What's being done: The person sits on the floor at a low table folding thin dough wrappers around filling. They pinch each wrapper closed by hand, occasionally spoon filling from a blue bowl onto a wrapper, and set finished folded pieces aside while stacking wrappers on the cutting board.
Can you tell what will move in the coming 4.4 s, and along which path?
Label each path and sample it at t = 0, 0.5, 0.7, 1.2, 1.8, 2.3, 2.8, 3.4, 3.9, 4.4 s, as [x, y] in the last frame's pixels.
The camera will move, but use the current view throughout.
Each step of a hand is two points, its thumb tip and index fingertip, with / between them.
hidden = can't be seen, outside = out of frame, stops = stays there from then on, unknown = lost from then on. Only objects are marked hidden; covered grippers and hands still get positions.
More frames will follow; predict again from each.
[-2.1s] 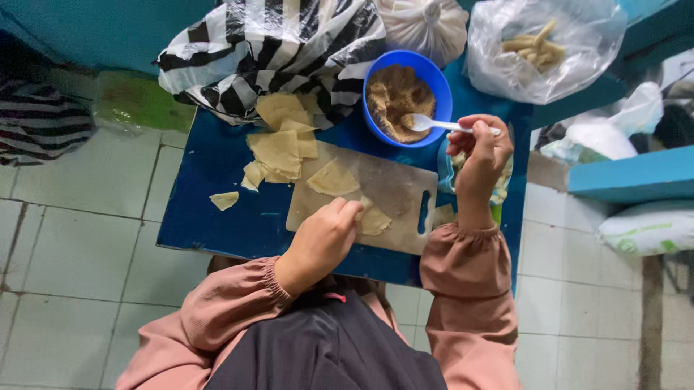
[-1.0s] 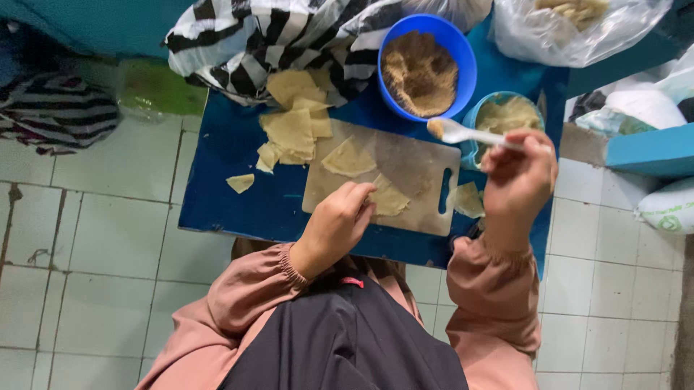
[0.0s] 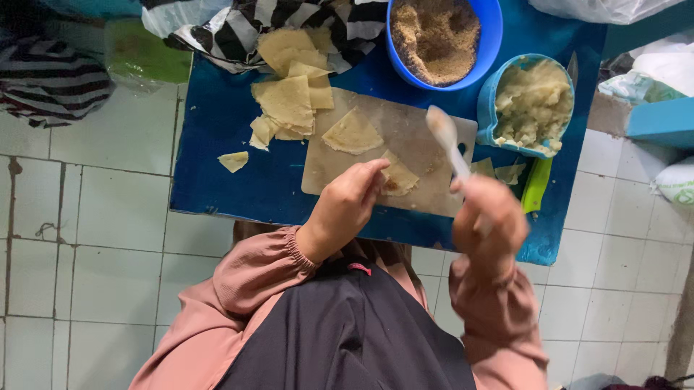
white plastic spoon: [455, 157] [460, 38] stops
triangular dough wrapper: [398, 177] [398, 175] [395, 178] [393, 177] [392, 176] [392, 173] [397, 168] [392, 168] [388, 170] [603, 24]
triangular dough wrapper: [352, 132] [352, 132] [352, 132] [352, 132] [352, 132] [352, 132] [352, 132] [352, 132] [352, 132] [367, 133]
left hand: [380, 181]/[385, 162] [385, 191]/[384, 184] [387, 197]/[385, 189] [386, 196]/[388, 172] [373, 205]/[384, 190] [373, 195]/[377, 187] [381, 178]/[385, 174] [386, 177]/[379, 171] [330, 160]/[324, 143] [348, 145]/[336, 142]
right hand: [471, 190]/[470, 188] [438, 150]/[448, 148] [409, 187]/[418, 185] [400, 189]/[412, 175] [403, 194]/[403, 184] [401, 194]/[403, 183] [405, 181]/[400, 171] [398, 185]/[396, 173] [392, 175]/[392, 162] [612, 37]/[622, 32]

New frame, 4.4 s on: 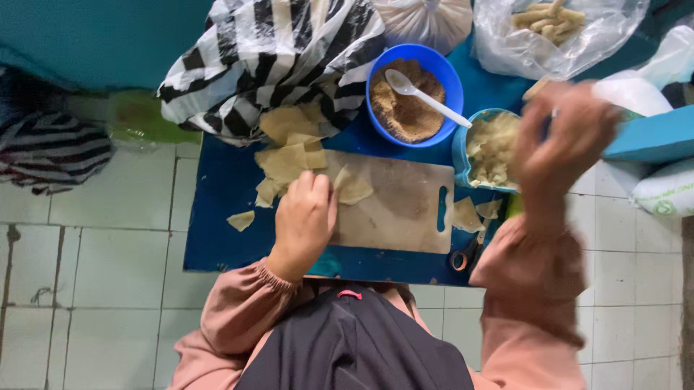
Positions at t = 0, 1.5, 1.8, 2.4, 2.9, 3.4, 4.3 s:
white plastic spoon: [426, 99] [459, 139] [407, 207] [376, 232] [414, 117] stops
triangular dough wrapper: [352, 185] [358, 212] [354, 210] [354, 211] [357, 211] [357, 214] [352, 209]
left hand: [337, 193]/[326, 191] [342, 215]/[337, 212] [341, 217]/[338, 206] [345, 220]/[345, 208] [346, 222]/[345, 207] [348, 227]/[349, 220] [337, 231]/[343, 221]
right hand: [544, 99]/[550, 97] [502, 130]/[487, 136] [444, 205]/[433, 207] [394, 268]/[390, 258] [440, 148]/[453, 132] [381, 218]/[379, 211] [357, 222]/[361, 220]

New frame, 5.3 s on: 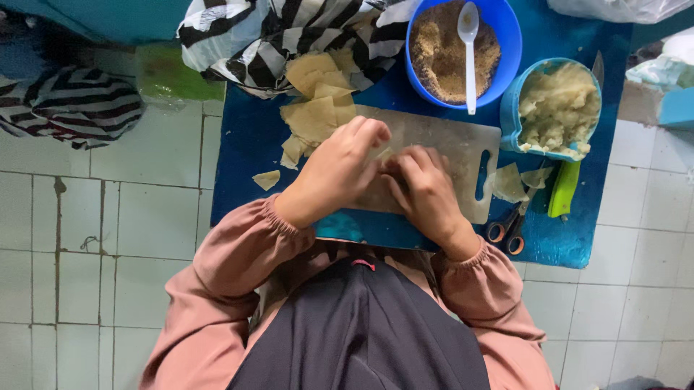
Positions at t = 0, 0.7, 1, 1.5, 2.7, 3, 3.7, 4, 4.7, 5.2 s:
triangular dough wrapper: [384, 160] [386, 175] [382, 160] hidden hidden hidden hidden hidden hidden hidden
stack of dough wrappers: [311, 119] [311, 119] [311, 119] [311, 119] [376, 152] [327, 179] [366, 204] [371, 203] [345, 206] [331, 210]
thin dough wrapper: hidden hidden hidden hidden hidden [409, 207] [393, 223] [409, 212] [400, 208] [382, 205]
left hand: [374, 163]/[380, 140] [374, 189]/[380, 159] [363, 169]/[372, 130] [276, 140]/[266, 110] [360, 172]/[383, 128] [330, 188]/[341, 164] [389, 220]/[381, 197] [398, 224]/[387, 192] [371, 204]/[367, 192] [354, 204]/[358, 198]
right hand: [390, 180]/[391, 164] [398, 194]/[394, 170] [392, 174]/[391, 146] outside [385, 177]/[387, 167] [427, 208]/[430, 197] [401, 241]/[416, 228] [424, 213]/[417, 211] [422, 209]/[413, 207] [398, 212]/[393, 209]

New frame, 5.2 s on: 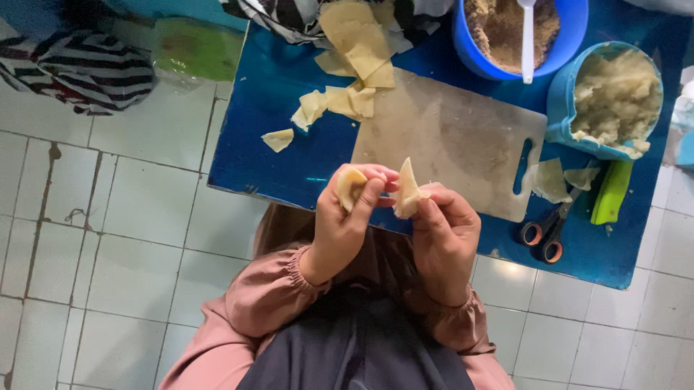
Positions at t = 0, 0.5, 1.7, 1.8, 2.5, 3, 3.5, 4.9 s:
stack of dough wrappers: [349, 186] [318, 184] [400, 83] [396, 79] [375, 97] [359, 124] [384, 127] [365, 179]
thin dough wrapper: [408, 191] [403, 193] [418, 105] [414, 103] [417, 119] [413, 114] hidden [415, 115]
left hand: [376, 185]/[381, 180] [357, 181]/[352, 181] [403, 100]/[402, 90] [407, 97]/[393, 83] [401, 120]/[397, 90] [352, 93]/[387, 85] [375, 116]/[400, 80] [393, 182]/[416, 168]
right hand: [425, 200]/[419, 196] [455, 190]/[442, 187] [438, 99]/[440, 95] [430, 99]/[439, 91] [432, 110]/[437, 102] [425, 105]/[424, 102] [421, 126]/[409, 126] [404, 228]/[401, 226]

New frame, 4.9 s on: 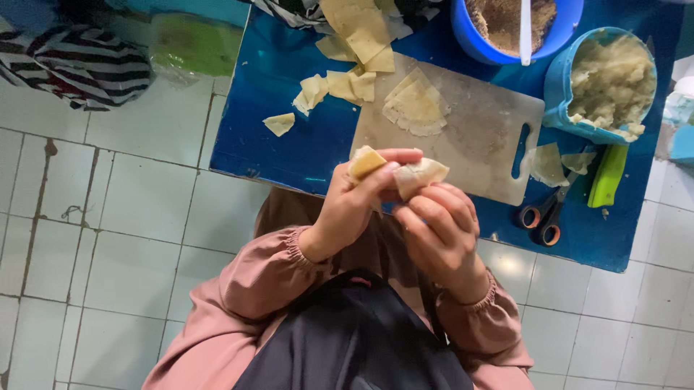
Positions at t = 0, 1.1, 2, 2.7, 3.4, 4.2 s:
stack of dough wrappers: [365, 164] [371, 202] [360, 160] [392, 124] [401, 109] [406, 137]
thin dough wrapper: [420, 175] [409, 213] [412, 180] [425, 125] hidden hidden
left hand: [394, 165]/[416, 152] [401, 209]/[395, 155] [386, 171]/[394, 150] [400, 134]/[383, 125] [405, 107]/[423, 73] [433, 142]/[431, 124]
right hand: [405, 211]/[402, 208] [438, 200]/[440, 200] [430, 179]/[429, 162] [424, 132]/[438, 119] [415, 134]/[407, 131] [436, 141]/[446, 135]

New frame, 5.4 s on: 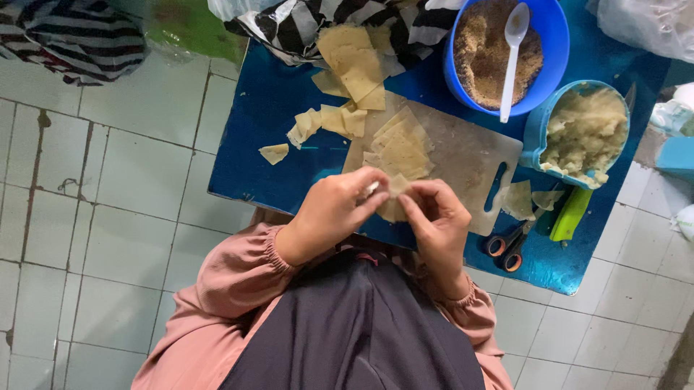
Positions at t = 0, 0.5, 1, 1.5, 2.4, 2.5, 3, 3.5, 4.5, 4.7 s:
stack of dough wrappers: [370, 191] [356, 168] [347, 163] [360, 208] [436, 199] [421, 189] [447, 209] [442, 199] [453, 182] [453, 182]
thin dough wrapper: [396, 198] [395, 162] [399, 170] stops
thin dough wrapper: hidden hidden [413, 174] [501, 192] [515, 175] [515, 175] [515, 175] [515, 175] [483, 210] [458, 213]
left hand: [389, 195]/[387, 183] [346, 140]/[374, 131] [347, 157]/[367, 129] [372, 161]/[400, 145] [414, 214]/[428, 183] [418, 211]/[436, 179] [430, 211]/[446, 176] [429, 189]/[424, 176] [470, 229]/[464, 207] [446, 221]/[448, 207]
right hand: [405, 199]/[411, 184] [398, 172]/[407, 165] [420, 181]/[430, 181] [498, 192]/[517, 193] [438, 203]/[457, 196] [431, 224]/[445, 197] [460, 214]/[465, 210] [511, 205]/[517, 203] [480, 225]/[512, 188] [465, 226]/[485, 196]

